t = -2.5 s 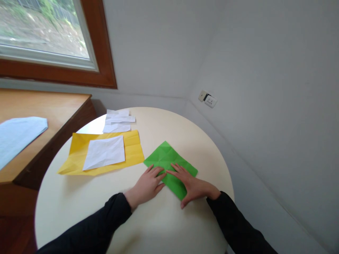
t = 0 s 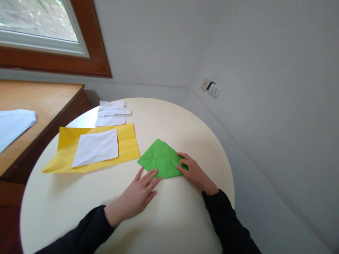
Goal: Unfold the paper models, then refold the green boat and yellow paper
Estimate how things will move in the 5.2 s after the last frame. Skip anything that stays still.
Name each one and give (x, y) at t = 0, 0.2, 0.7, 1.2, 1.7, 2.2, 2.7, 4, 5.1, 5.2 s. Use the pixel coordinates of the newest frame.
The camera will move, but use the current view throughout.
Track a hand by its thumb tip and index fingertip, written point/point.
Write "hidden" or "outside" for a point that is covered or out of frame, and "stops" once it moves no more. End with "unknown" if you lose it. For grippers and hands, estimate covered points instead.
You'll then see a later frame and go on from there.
green folded paper: (162, 159) (162, 160) (162, 160) (162, 159) (164, 158) (165, 158) (166, 156) (154, 152) (157, 160) (157, 161)
left hand: (155, 191)/(163, 179) (155, 191)/(162, 179) (161, 191)/(163, 178) (181, 196)/(177, 176) (180, 196)/(178, 176) (173, 187)/(174, 173) (165, 177)/(170, 168) (138, 153)/(128, 141) (146, 172)/(153, 168) (150, 175)/(154, 170)
right hand: (177, 166)/(181, 171) (177, 166)/(180, 171) (177, 166)/(180, 170) (177, 166)/(178, 167) (193, 167)/(189, 159) (182, 178)/(179, 167) (182, 174)/(178, 173) (169, 162)/(165, 151) (174, 159)/(174, 147) (175, 158)/(174, 146)

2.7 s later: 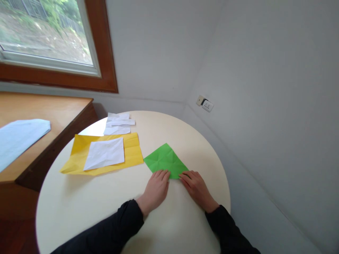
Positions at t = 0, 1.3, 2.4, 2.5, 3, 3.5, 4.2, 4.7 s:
green folded paper: (167, 162) (158, 157) (159, 166) (159, 166) (158, 165) (156, 160) stops
left hand: (166, 181)/(171, 173) (144, 156)/(134, 147) (149, 176)/(156, 173) (153, 179)/(156, 175) (158, 184)/(155, 180) (153, 174)/(153, 179) (150, 173)/(151, 174) (147, 177)/(157, 171)
right hand: (181, 178)/(178, 178) (170, 165)/(167, 157) (174, 165)/(174, 154) (175, 164)/(174, 153) (176, 170)/(168, 172) (170, 170)/(169, 170) (167, 165)/(170, 168) (170, 165)/(167, 162)

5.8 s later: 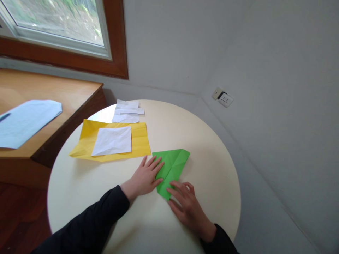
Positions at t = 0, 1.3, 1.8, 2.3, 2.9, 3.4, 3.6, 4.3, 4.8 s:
green folded paper: (171, 169) (170, 178) (168, 179) (168, 178) (165, 174) (165, 174) (165, 174) (166, 171) (167, 168)
left hand: (163, 179)/(164, 164) (162, 175)/(167, 174) (158, 179)/(159, 180) (156, 177)/(156, 179) (150, 169)/(154, 166) (154, 172)/(155, 174) (157, 177)/(155, 173) (157, 177)/(159, 169) (149, 172)/(159, 162)
right hand: (171, 198)/(166, 190) (179, 162)/(178, 158) (178, 161)/(177, 157) (181, 166)/(180, 158) (182, 164)/(182, 153) (182, 164)/(180, 162) (181, 164)/(179, 164) (181, 168)/(177, 159) (185, 161)/(179, 157)

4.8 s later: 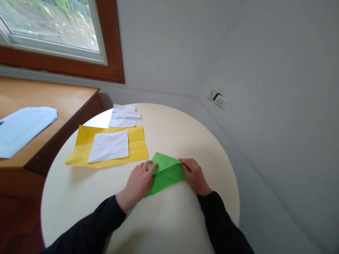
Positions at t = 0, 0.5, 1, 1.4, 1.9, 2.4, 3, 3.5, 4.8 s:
green folded paper: (165, 172) (166, 169) (167, 167) (167, 165) (166, 165) (164, 166) (165, 166) (170, 165) (160, 163)
left hand: (147, 176)/(157, 166) (145, 170)/(153, 163) (149, 165)/(151, 161) (151, 163)/(150, 161) (147, 161)/(151, 160) (145, 159)/(149, 158) (142, 159)/(149, 155) (145, 166)/(153, 154) (145, 157)/(143, 159)
right hand: (183, 164)/(177, 160) (186, 162)/(181, 158) (187, 161)/(184, 158) (190, 162)/(188, 162) (190, 164)/(188, 162) (190, 169)/(183, 169) (191, 170)/(182, 164) (193, 166)/(186, 162) (179, 161)/(176, 160)

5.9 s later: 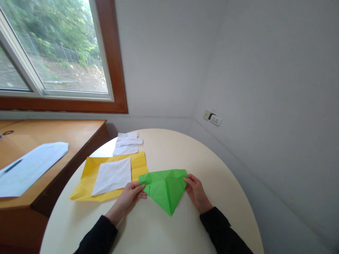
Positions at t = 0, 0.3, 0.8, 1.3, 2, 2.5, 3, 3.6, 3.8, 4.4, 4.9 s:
green folded paper: (166, 188) (165, 185) (164, 190) (165, 191) (168, 196) (168, 200) (168, 201) (169, 199) (168, 197) (168, 188) (164, 180)
left hand: (148, 186)/(147, 189) (148, 185)/(146, 187) (147, 185)/(146, 185) (145, 185)/(146, 182) (148, 193)/(150, 190) (146, 195)/(153, 193) (150, 200)/(157, 200) (144, 201)/(155, 196) (145, 200)/(155, 195) (149, 192)/(154, 192) (146, 186)/(147, 187)
right hand: (183, 178)/(185, 180) (183, 178)/(186, 181) (179, 181)/(180, 178) (181, 180)/(182, 178) (179, 183)/(182, 183) (184, 186)/(180, 187) (185, 192)/(179, 192) (188, 196)/(179, 192) (185, 195)/(178, 188) (182, 186)/(178, 184) (180, 182)/(181, 181)

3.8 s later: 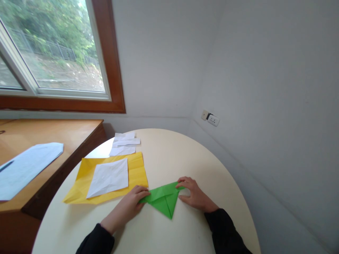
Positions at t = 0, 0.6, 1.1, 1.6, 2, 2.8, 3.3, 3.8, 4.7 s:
green folded paper: (166, 198) (166, 189) (162, 181) (161, 183) (162, 182) (161, 184) (159, 187) stops
left hand: (142, 201)/(152, 196) (146, 193)/(151, 193) (143, 187)/(145, 189) (144, 188)/(146, 189) (148, 194)/(149, 186) (145, 191)/(148, 187) (141, 192)/(144, 182) (138, 191)/(142, 182) (143, 194)/(149, 184)
right hand: (182, 195)/(176, 189) (180, 187)/(176, 185) (177, 183)/(178, 182) (178, 180)/(177, 179) (179, 179)/(179, 179) (177, 181)/(177, 184) (177, 183)/(174, 186) (171, 189)/(168, 184) (170, 187)/(163, 179)

